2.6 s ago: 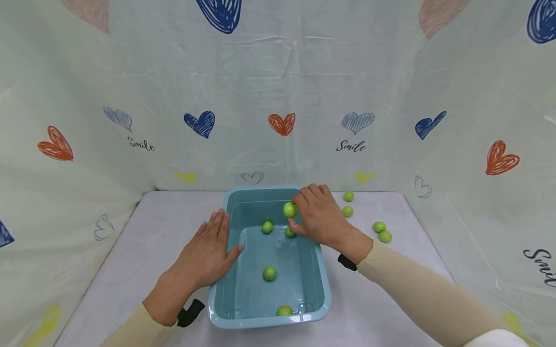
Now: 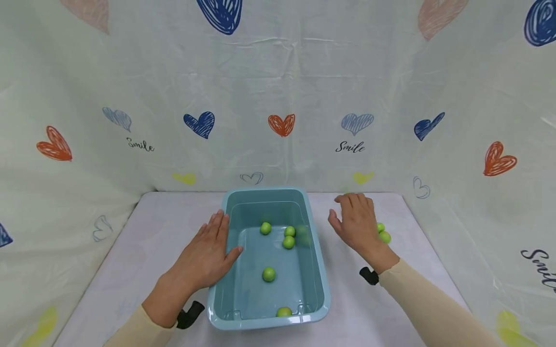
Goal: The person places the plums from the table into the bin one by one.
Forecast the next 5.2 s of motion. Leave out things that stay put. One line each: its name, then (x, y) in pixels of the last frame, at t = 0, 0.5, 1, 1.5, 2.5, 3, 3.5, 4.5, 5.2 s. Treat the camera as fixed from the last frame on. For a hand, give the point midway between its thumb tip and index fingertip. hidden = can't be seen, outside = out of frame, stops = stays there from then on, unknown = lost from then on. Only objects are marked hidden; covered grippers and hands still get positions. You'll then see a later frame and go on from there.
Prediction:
green plum: (385, 237) (385, 237) (383, 237) (383, 237) (363, 231) (338, 208) (294, 214) (265, 236) (264, 236)
right hand: (335, 207) (386, 234) (387, 243) (388, 243) (365, 235) (341, 212) (296, 217) (264, 238) (263, 237)

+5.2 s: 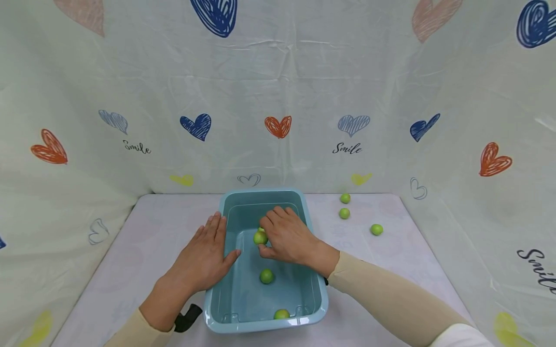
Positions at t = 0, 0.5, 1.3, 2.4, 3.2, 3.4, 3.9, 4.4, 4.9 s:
green plum: (344, 213) (344, 213) (344, 213) (341, 216) (337, 212) (333, 208) (314, 198) (282, 209) (266, 228)
right hand: (260, 239) (262, 237) (338, 195) (346, 219) (339, 214) (336, 211) (316, 200) (282, 212) (265, 229)

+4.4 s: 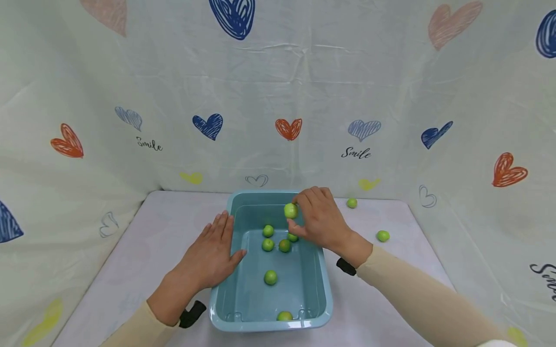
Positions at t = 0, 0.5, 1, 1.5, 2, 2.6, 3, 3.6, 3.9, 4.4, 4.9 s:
green plum: (291, 210) (274, 228) (267, 239) (265, 242) (265, 242) (257, 266) stops
right hand: (290, 213) (273, 230) (265, 241) (263, 244) (263, 243) (263, 242) (286, 217) (348, 190) (352, 199) (354, 207) (354, 206)

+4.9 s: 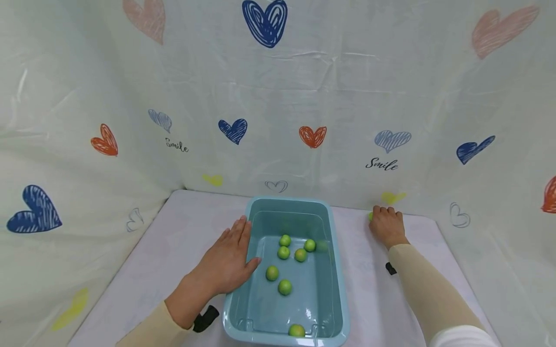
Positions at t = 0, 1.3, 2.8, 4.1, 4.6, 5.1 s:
green plum: (371, 216) (359, 211) (300, 241) (291, 250) (302, 259) (313, 267)
right hand: (377, 219) (363, 215) (301, 244) (292, 253) (292, 252) (312, 234)

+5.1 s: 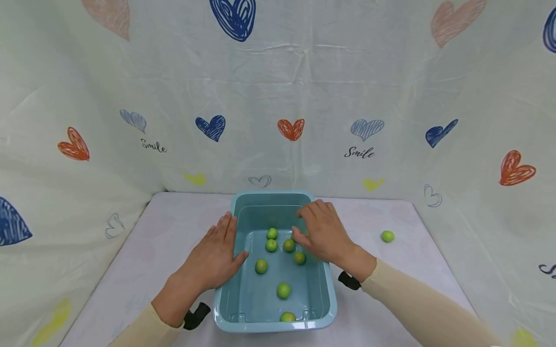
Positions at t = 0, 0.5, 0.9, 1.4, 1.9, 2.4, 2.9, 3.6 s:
green plum: (387, 236) (387, 236) (386, 235) (386, 235) (371, 223) (322, 212) (283, 234) (279, 241)
right hand: (295, 225) (370, 223) (389, 239) (390, 240) (372, 226) (323, 214) (282, 236) (278, 243)

